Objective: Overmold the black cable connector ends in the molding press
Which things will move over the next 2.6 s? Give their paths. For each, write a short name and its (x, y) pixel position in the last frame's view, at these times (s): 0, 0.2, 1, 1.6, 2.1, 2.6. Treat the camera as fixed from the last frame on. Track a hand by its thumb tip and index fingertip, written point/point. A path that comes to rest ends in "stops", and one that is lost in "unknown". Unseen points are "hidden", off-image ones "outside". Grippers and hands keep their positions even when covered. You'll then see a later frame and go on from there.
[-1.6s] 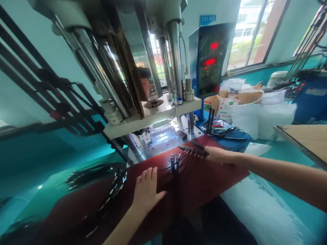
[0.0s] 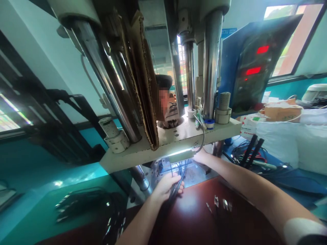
left hand: (181, 175)/(180, 179) (178, 165)/(183, 168) (180, 165)/(182, 161) (183, 163)/(183, 159) (166, 159)/(168, 158) (189, 163)/(186, 157)

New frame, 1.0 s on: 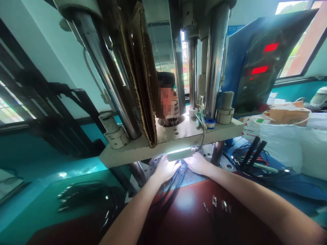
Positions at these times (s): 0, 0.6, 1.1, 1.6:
left hand: (179, 164)/(181, 160) (182, 162)/(182, 158) (165, 157)/(167, 157) (188, 162)/(186, 156)
right hand: (185, 161)/(181, 159) (192, 159)/(184, 156) (194, 152)/(192, 152) (191, 161)/(185, 158)

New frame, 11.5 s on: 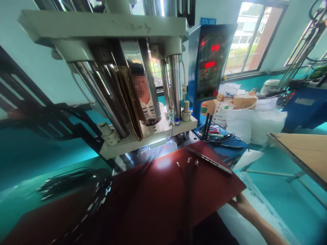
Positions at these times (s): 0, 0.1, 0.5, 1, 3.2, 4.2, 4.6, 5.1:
dark metal connector fixture bar: (209, 160) (209, 160) (209, 160) (209, 160) (193, 162) (193, 166) (196, 166) (192, 168)
bunch of black cables with connectors: (190, 185) (190, 185) (190, 185) (184, 181) (196, 188) (192, 188) (183, 189) (189, 188)

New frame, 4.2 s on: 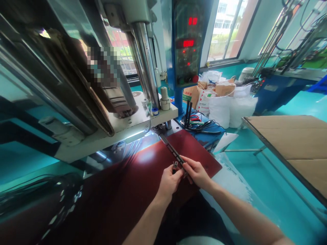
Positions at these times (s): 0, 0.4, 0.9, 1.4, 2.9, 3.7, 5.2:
dark metal connector fixture bar: (175, 154) (178, 154) (174, 157) (174, 158) (173, 160) (171, 165) (170, 164)
bunch of black cables with connectors: (173, 177) (165, 179) (170, 177) (170, 178) (166, 181) (166, 184) (170, 190)
left hand: (186, 169)/(180, 174) (173, 165)/(170, 169) (181, 167)/(176, 172) (182, 166)/(178, 172) (170, 164)/(168, 168) (170, 164)/(169, 171) (155, 161)/(159, 166)
right hand: (183, 164)/(178, 157) (185, 161)/(180, 155) (183, 165)/(177, 158) (182, 165)/(177, 157) (182, 166)/(177, 161) (180, 171)/(175, 164) (181, 168)/(175, 163)

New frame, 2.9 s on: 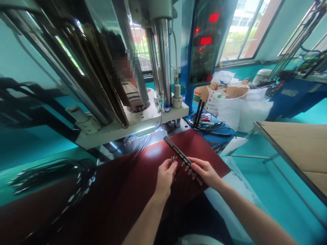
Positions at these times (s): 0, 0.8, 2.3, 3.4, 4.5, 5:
dark metal connector fixture bar: (182, 157) (179, 162) (178, 161) (178, 161) (166, 156) (166, 156)
bunch of black cables with connectors: (138, 152) (138, 152) (138, 152) (138, 152) (144, 138) (141, 141)
bunch of black cables with connectors: (173, 177) (173, 181) (176, 186) (176, 185) (170, 171) (170, 171)
left hand: (178, 161)/(176, 165) (178, 161)/(177, 167) (164, 157)/(167, 162) (161, 154)/(159, 153) (144, 148)/(143, 142) (141, 147)/(141, 139)
right hand: (191, 164)/(185, 159) (188, 169)/(182, 162) (189, 167)/(183, 161) (185, 169)/(180, 160) unknown

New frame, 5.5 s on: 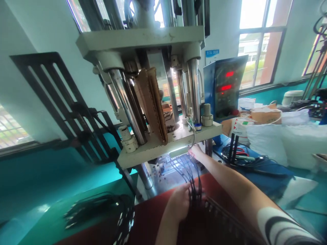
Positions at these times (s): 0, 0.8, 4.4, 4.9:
dark metal connector fixture bar: (180, 156) (200, 173) (216, 184) (216, 184)
bunch of black cables with connectors: (195, 191) (239, 236) hidden hidden
bunch of black cables with connectors: (217, 230) hidden (196, 193) (187, 185)
left hand: (191, 182)/(196, 181) (246, 228)/(245, 238) (198, 181)/(198, 185) (187, 171)/(189, 173)
right hand: (187, 141)/(186, 143) (225, 161)/(225, 166) unknown

